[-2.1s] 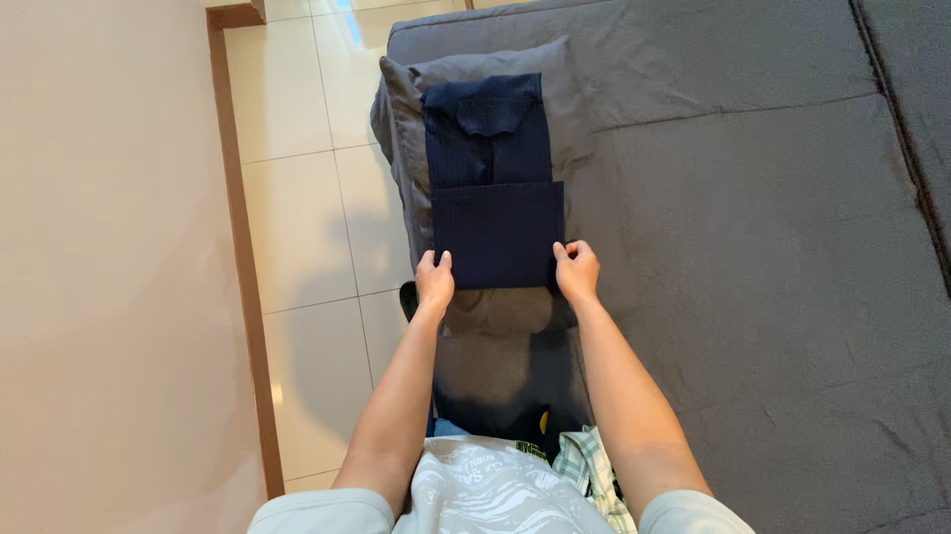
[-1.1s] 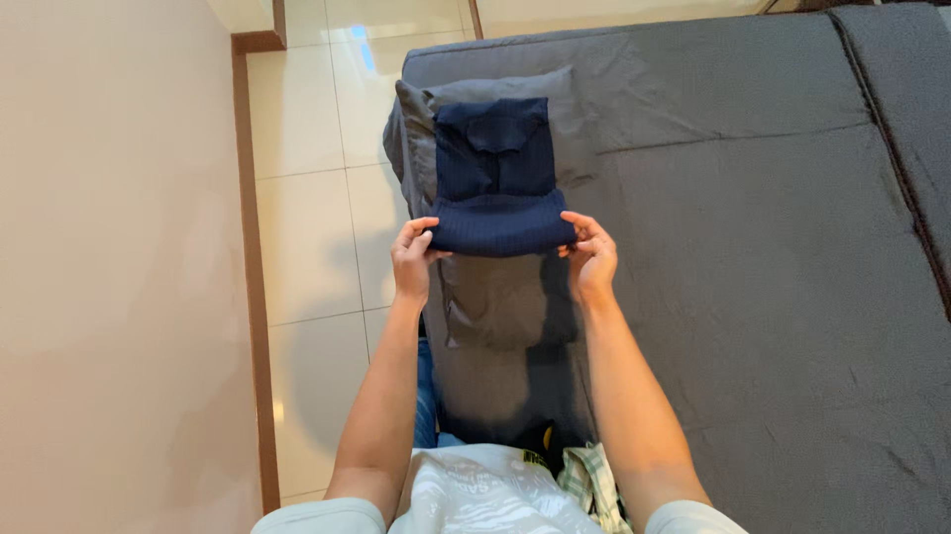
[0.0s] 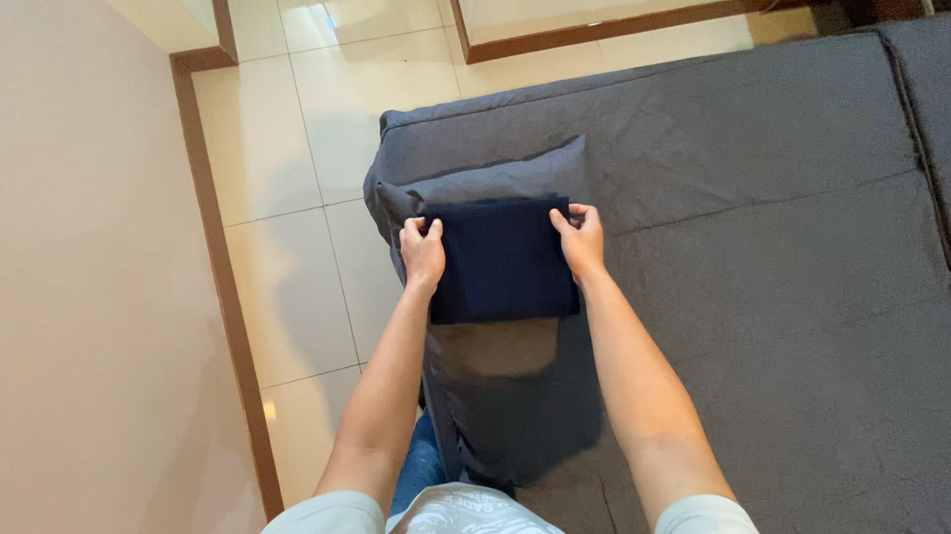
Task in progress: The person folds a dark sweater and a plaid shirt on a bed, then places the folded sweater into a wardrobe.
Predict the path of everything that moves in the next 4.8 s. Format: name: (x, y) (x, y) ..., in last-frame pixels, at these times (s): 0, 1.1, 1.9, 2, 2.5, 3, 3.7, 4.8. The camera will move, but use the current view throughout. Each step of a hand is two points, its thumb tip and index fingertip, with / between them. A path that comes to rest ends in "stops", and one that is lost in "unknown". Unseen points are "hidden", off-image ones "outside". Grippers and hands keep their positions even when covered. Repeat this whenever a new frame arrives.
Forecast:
dark navy sweater: (501, 260) (527, 262) (529, 259) (529, 261) (520, 288) (528, 291) (543, 349) (531, 346)
left hand: (436, 218)/(423, 220) (478, 254)/(460, 252) (526, 260)/(536, 225) (526, 258)/(535, 226) (496, 247)/(488, 235) (480, 270)/(465, 240) (499, 349)/(498, 314) (501, 310)/(496, 297)
right hand: (557, 213)/(564, 209) (577, 274)/(583, 278) (530, 264)/(547, 228) (531, 262)/(548, 225) (551, 264)/(572, 239) (572, 283)/(608, 257) (577, 368)/(598, 335) (567, 331)/(582, 324)

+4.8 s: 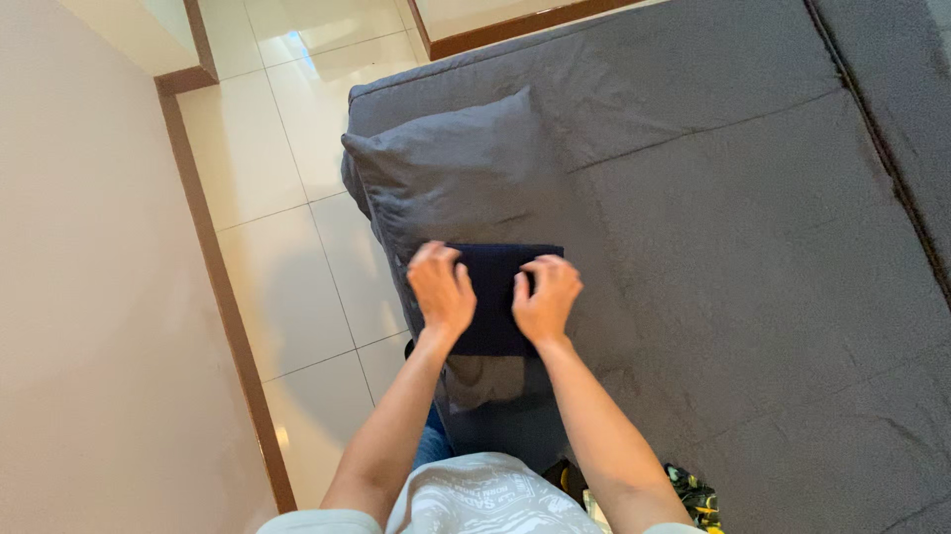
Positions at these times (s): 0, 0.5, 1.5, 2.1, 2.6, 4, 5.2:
dark navy sweater: (495, 297) (485, 280) (492, 291) (499, 302) (499, 315) (418, 493) outside
left hand: (461, 267)/(453, 254) (479, 265)/(476, 236) (474, 236)/(461, 247) (444, 272)/(427, 246) (465, 302)/(449, 270) (361, 492)/(350, 475) outside
right hand: (527, 276)/(540, 267) (488, 271)/(496, 235) (515, 245)/(528, 251) (545, 278)/(577, 253) (533, 315)/(541, 280) (468, 500)/(480, 482) outside

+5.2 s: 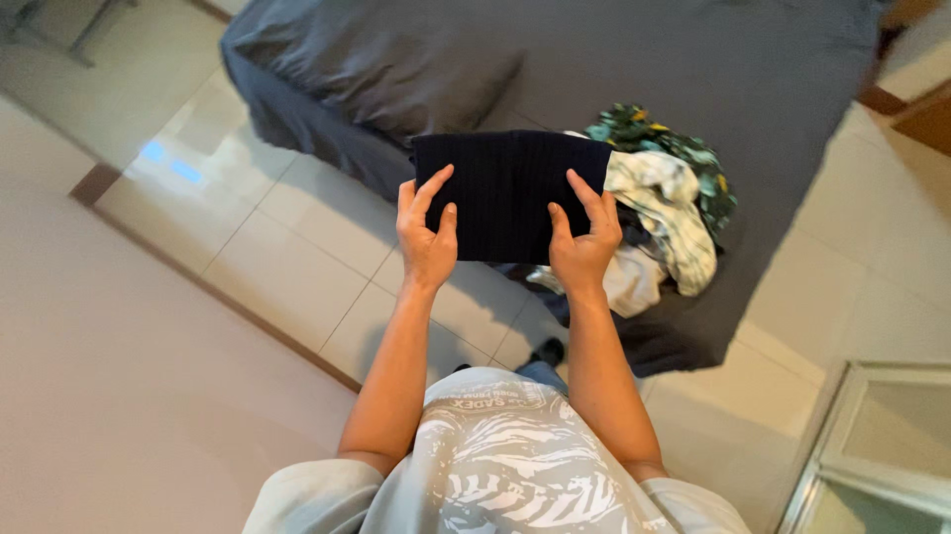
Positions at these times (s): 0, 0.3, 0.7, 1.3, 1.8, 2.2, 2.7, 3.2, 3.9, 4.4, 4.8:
dark navy sweater: (508, 196) (659, 256) (918, 368) outside outside outside outside outside outside outside outside
left hand: (451, 207)/(451, 168) (577, 239)/(595, 204) (781, 311)/(824, 283) outside outside outside outside outside outside outside outside
right hand: (551, 205)/(570, 174) (672, 267)/(711, 240) (885, 376)/outside outside outside outside outside outside outside unknown

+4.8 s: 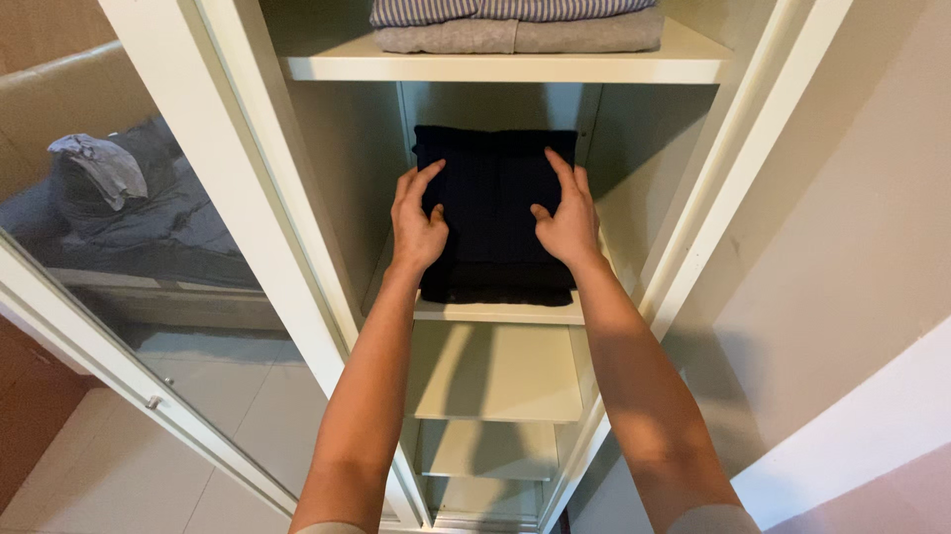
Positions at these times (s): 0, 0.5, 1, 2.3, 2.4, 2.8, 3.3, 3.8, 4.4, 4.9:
dark navy sweater: (495, 197) (493, 217) (490, 212) (445, 278) (445, 278) (445, 278) hidden hidden hidden hidden
left hand: (436, 211)/(443, 166) (481, 257)/(484, 213) (448, 269)/(423, 223) (452, 406)/(415, 350) (450, 419)/(413, 361) (404, 532)/(366, 476) outside outside outside outside
right hand: (535, 207)/(548, 147) (497, 257)/(497, 208) (532, 271)/(565, 229) (508, 410)/(565, 347) (504, 422)/(558, 357) (456, 531)/(504, 468) outside outside outside outside

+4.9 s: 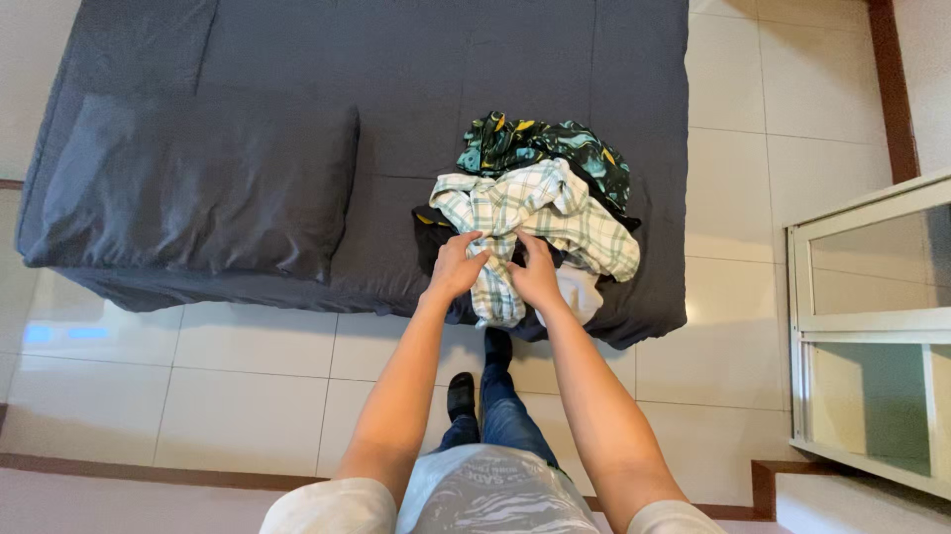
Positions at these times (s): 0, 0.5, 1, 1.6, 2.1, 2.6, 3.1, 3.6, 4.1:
green and white plaid shirt: (520, 223) (518, 212) (537, 229) (577, 303) (554, 368) (554, 493) outside outside outside
left hand: (488, 252)/(478, 232) (485, 236)/(483, 216) (494, 236)/(495, 215) (503, 271)/(501, 258) (487, 272)/(494, 233) (461, 329)/(499, 318) (470, 398)/(470, 368) (392, 432)/(377, 413) (205, 434)/(177, 433)
right hand: (509, 264)/(521, 232) (497, 251)/(501, 218) (511, 272)/(505, 230) (553, 278)/(550, 260) (497, 326)/(500, 284) (497, 369)/(514, 345) (528, 393)/(522, 365) (493, 378)/(496, 361) (396, 337)/(388, 331)

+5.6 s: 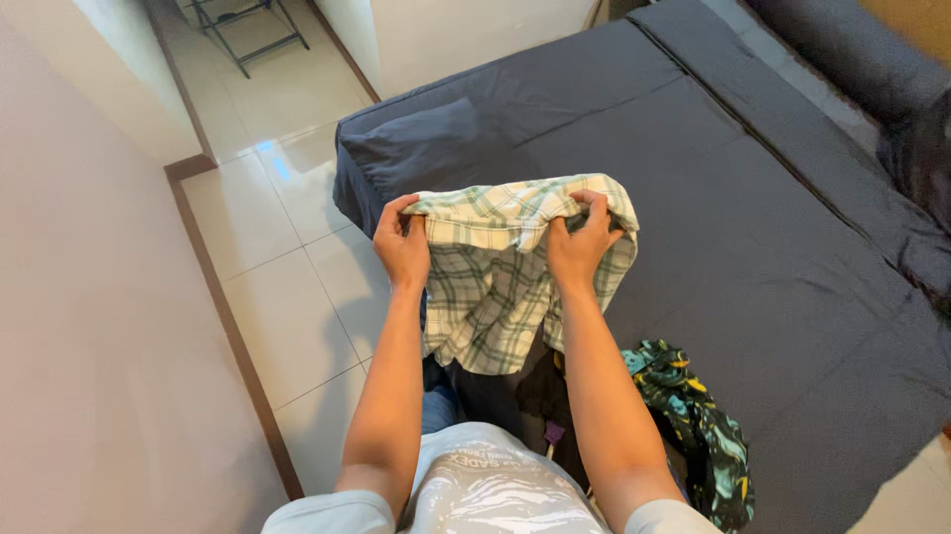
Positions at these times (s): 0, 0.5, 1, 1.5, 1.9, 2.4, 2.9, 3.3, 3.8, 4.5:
green and white plaid shirt: (502, 267) (493, 255) (488, 218) (482, 216) (478, 225) (473, 216) (479, 203) (473, 204) (484, 196) (467, 209)
left hand: (420, 210)/(416, 197) (424, 195)/(417, 178) (420, 138)/(408, 136) (402, 125)/(394, 126) (431, 156)/(410, 151) (442, 190)/(421, 177) (464, 252)/(419, 252) (462, 280)/(454, 284) (473, 264)/(467, 268) (473, 295)/(465, 284)
right hand: (554, 205)/(574, 194) (520, 187)/(542, 159) (515, 128)/(538, 99) (486, 107)/(504, 87) (470, 149)/(481, 131) (483, 173)/(494, 153) (518, 242)/(539, 212) (529, 262)/(544, 255) (589, 220)/(599, 219) (528, 272)/(529, 263)

